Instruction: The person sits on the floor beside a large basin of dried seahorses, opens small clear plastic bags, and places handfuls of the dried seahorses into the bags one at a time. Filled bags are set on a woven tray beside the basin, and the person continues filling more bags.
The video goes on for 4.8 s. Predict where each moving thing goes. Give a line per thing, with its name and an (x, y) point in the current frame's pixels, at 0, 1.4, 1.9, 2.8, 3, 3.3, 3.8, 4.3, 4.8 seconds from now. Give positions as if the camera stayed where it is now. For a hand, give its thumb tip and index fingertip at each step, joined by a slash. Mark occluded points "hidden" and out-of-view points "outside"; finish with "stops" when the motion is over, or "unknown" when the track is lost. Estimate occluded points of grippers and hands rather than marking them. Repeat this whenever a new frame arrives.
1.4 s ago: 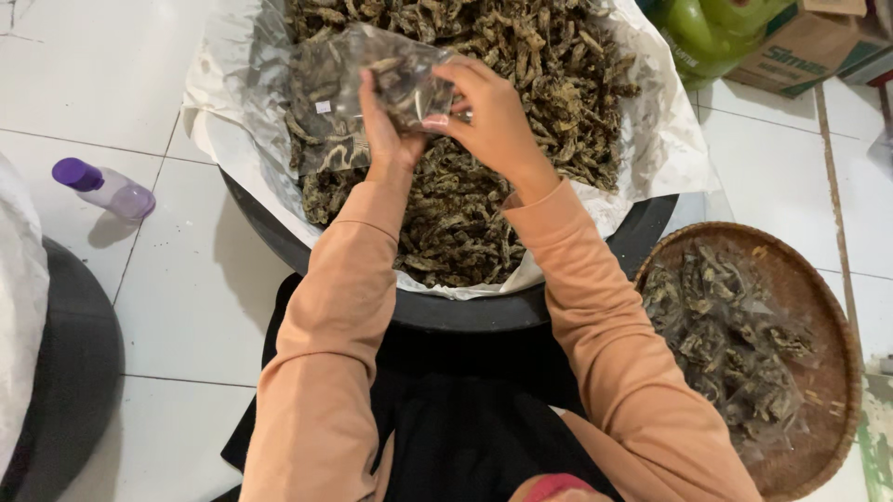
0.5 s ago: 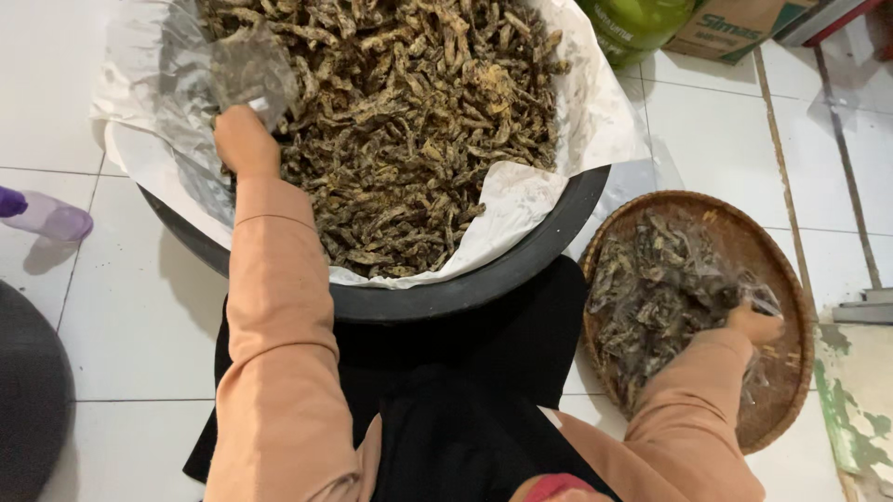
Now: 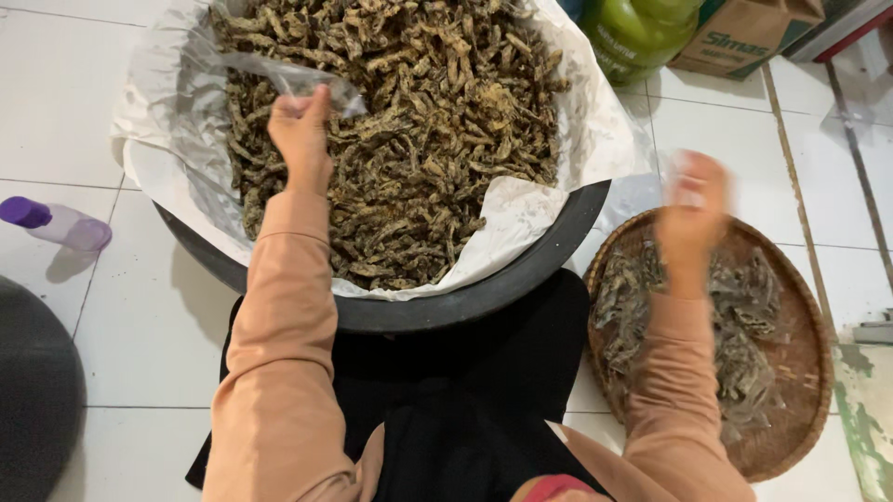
clear plastic bag with small label: (296, 81) (318, 89) (187, 100) (305, 83) (324, 98) (334, 106) (342, 90) (326, 87) (285, 85)
handful of dried seahorses: hidden hidden hidden (420, 75) (432, 64) (428, 96) (407, 59) (343, 111) (298, 107)
left hand: (321, 89)/(307, 102) (361, 86)/(335, 50) (110, 132)/(110, 86) (241, 104)/(263, 110) (269, 96)/(286, 109) (280, 95)/(311, 107) (295, 99)/(322, 103) (277, 107)/(315, 90) (240, 125)/(279, 96)
right hand: (675, 184)/(680, 166) (362, 120)/(346, 66) (320, 215)/(263, 165) (428, 120)/(420, 74) (440, 108)/(434, 55) (443, 130)/(415, 86) (404, 76)/(414, 41) (396, 68)/(405, 63) (439, 188)/(425, 141)

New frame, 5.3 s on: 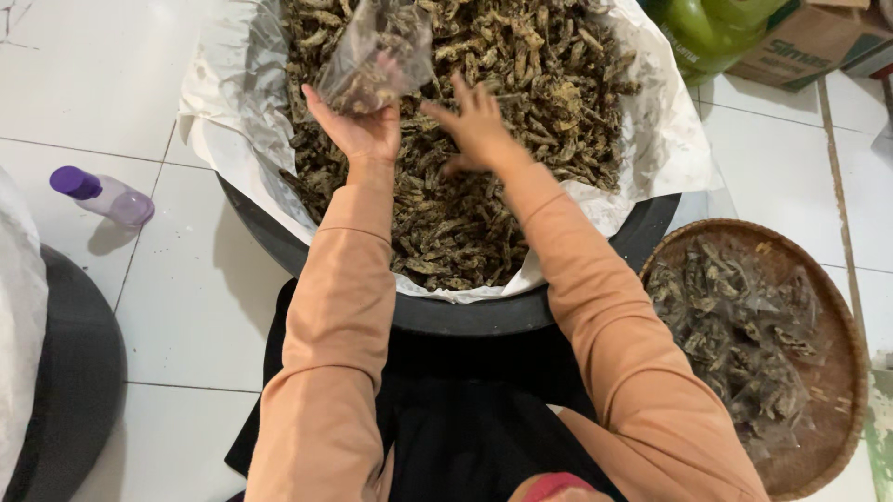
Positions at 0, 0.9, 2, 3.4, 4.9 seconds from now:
clear plastic bag with small label: (374, 59) (374, 76) (389, 78) (367, 77) (394, 72)
left hand: (301, 86)/(347, 52) (299, 100)/(324, 81) (315, 96)/(348, 76) (301, 70)/(323, 56) (353, 69)/(380, 57)
right hand: (456, 153)/(427, 103) (487, 72)/(490, 62) (513, 40)/(521, 35) (443, 201)/(402, 158) (442, 78)/(444, 62)

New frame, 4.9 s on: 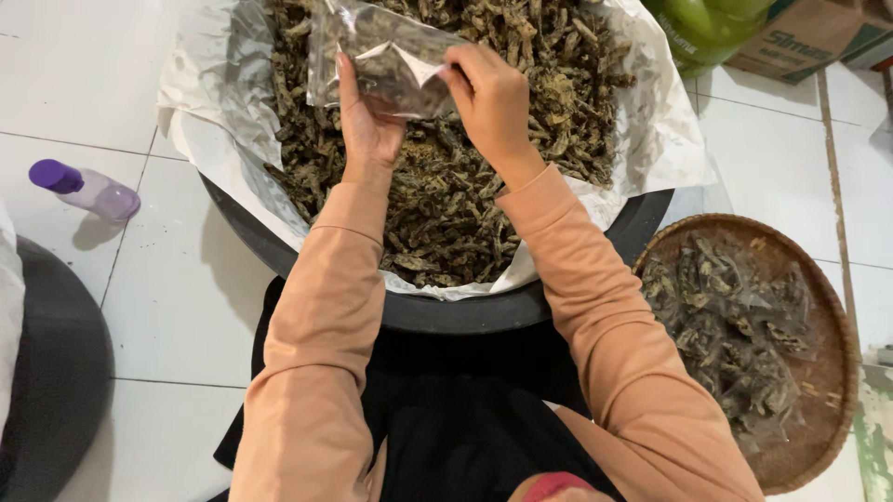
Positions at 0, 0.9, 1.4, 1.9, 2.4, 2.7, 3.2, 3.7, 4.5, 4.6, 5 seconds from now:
clear plastic bag with small label: (384, 63) (353, 58) (375, 66) (350, 73) (337, 65) (361, 67) (369, 66) (436, 79) (799, 313) (805, 313) (782, 330)
left hand: (342, 60)/(371, 47) (322, 58)/(338, 49) (342, 53)/(367, 44) (313, 64)/(339, 53) (283, 66)/(303, 44) (313, 64)/(339, 44) (339, 52)/(368, 40) (424, 68)/(454, 60) (645, 209)/(617, 188) (628, 199)/(594, 190) (613, 116)/(604, 78)
right hand: (432, 69)/(434, 52) (435, 88)/(418, 72) (425, 90)/(417, 73) (440, 89)/(415, 73) (460, 69)/(449, 67) (436, 85)/(433, 75) (434, 87)/(421, 65) (462, 140)/(455, 75) (751, 322)/(790, 323) (747, 323)/(788, 325) (701, 402)/(719, 390)

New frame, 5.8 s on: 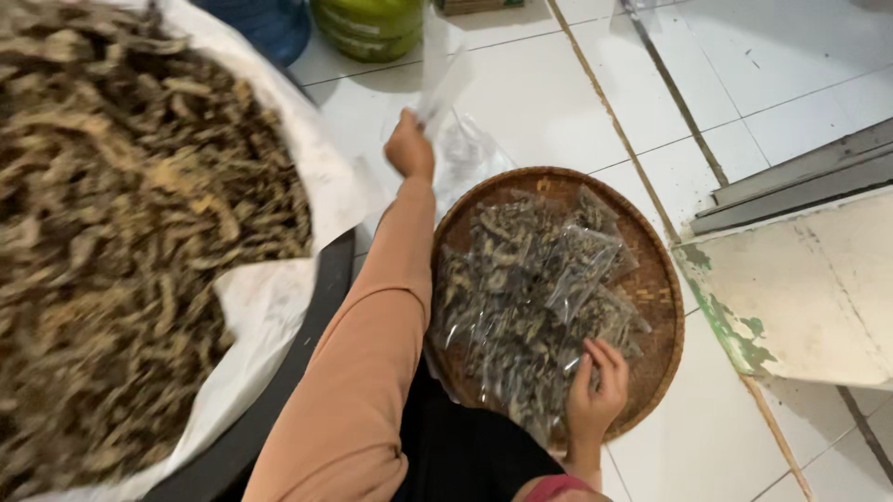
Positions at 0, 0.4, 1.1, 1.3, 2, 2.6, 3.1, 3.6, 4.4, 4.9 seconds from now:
stack of empty clear plastic bags: (440, 84) (156, 86) outside outside stops
clear plastic bag with small label: hidden hidden outside outside (33, 204) (23, 212) (38, 173) (41, 217) (29, 209) (86, 196)
left hand: (411, 115)/(412, 110) (33, 42)/(34, 53) outside outside (13, 204)/(33, 198) outside/(9, 184) (69, 224)/(42, 164) (115, 250)/(80, 175) outside outside/(4, 227)
right hand: (588, 354)/(589, 342) (470, 294)/(464, 287) (124, 226)/(114, 216) (120, 230)/(114, 220) (108, 244)/(80, 236) (128, 237)/(79, 221) (115, 233)/(30, 207) (99, 259)/(34, 226) (284, 312)/(173, 276) (277, 299)/(194, 290)

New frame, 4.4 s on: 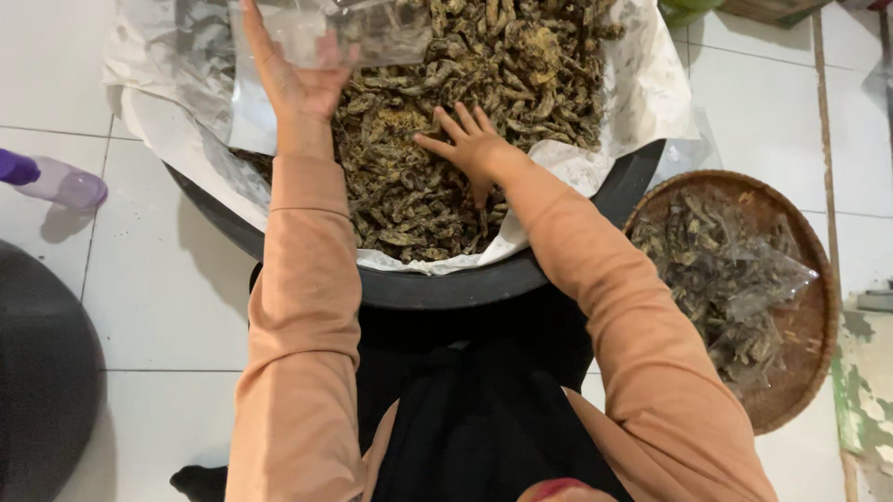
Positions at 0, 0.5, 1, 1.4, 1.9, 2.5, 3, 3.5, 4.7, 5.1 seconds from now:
clear plastic bag with small label: (356, 31) (396, 39) (391, 23) (406, 21) (398, 40) (361, 20) (364, 19) (362, 7) (369, 31) (356, 44)
handful of dried seahorses: hidden hidden (527, 11) outside (449, 4) (346, 46) (344, 46) (345, 46) (350, 52) hidden
left hand: (258, 24)/(263, 27) (303, 23)/(314, 39) (296, 28)/(339, 41) (312, 24)/(360, 30) (298, 46)/(342, 44) (287, 45)/(327, 24) (291, 41)/(318, 22) (286, 46)/(316, 42) (288, 54)/(325, 29) (287, 39)/(324, 17)
right hand: (485, 205)/(418, 135) (474, 194)/(419, 155) (498, 39)/outside outside outside (467, 3)/outside (418, 100)/(369, 32) (427, 53)/outside outside (400, 40)/(396, 29)

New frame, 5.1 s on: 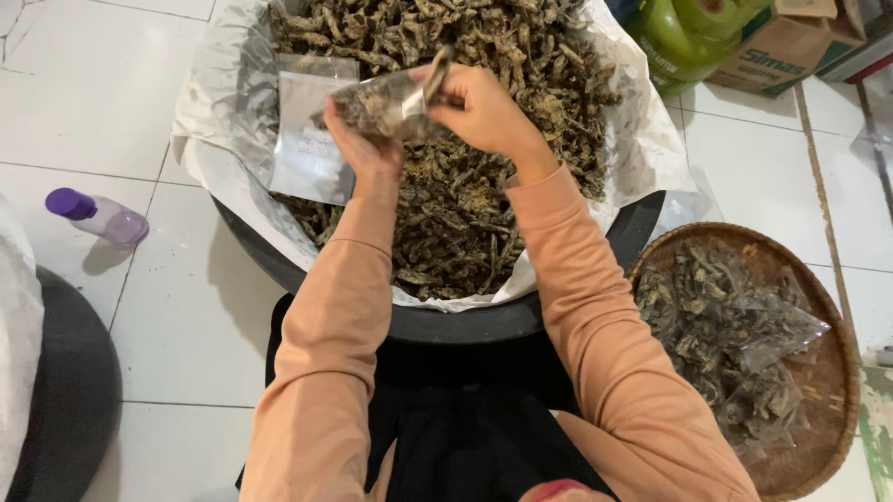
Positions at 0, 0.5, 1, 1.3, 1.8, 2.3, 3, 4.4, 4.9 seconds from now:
clear plastic bag with small label: (384, 106) (356, 97) (344, 97) (344, 93) (373, 91) (370, 97) (382, 92) (850, 391) (786, 389)
left hand: (324, 101)/(356, 84) (285, 111)/(301, 85) (278, 119)/(291, 87) (277, 119)/(292, 87) (313, 84)/(337, 66) (306, 85)/(325, 75) (329, 92)/(353, 74) (287, 242)/(280, 218) (268, 253)/(264, 241)
right hand: (424, 103)/(421, 94) (414, 123)/(418, 98) (406, 148)/(395, 105) (412, 111)/(407, 97) (411, 98)/(403, 81) (458, 150)/(447, 132) (427, 101)/(435, 99) (826, 372)/(867, 387) (786, 378)/(803, 382)

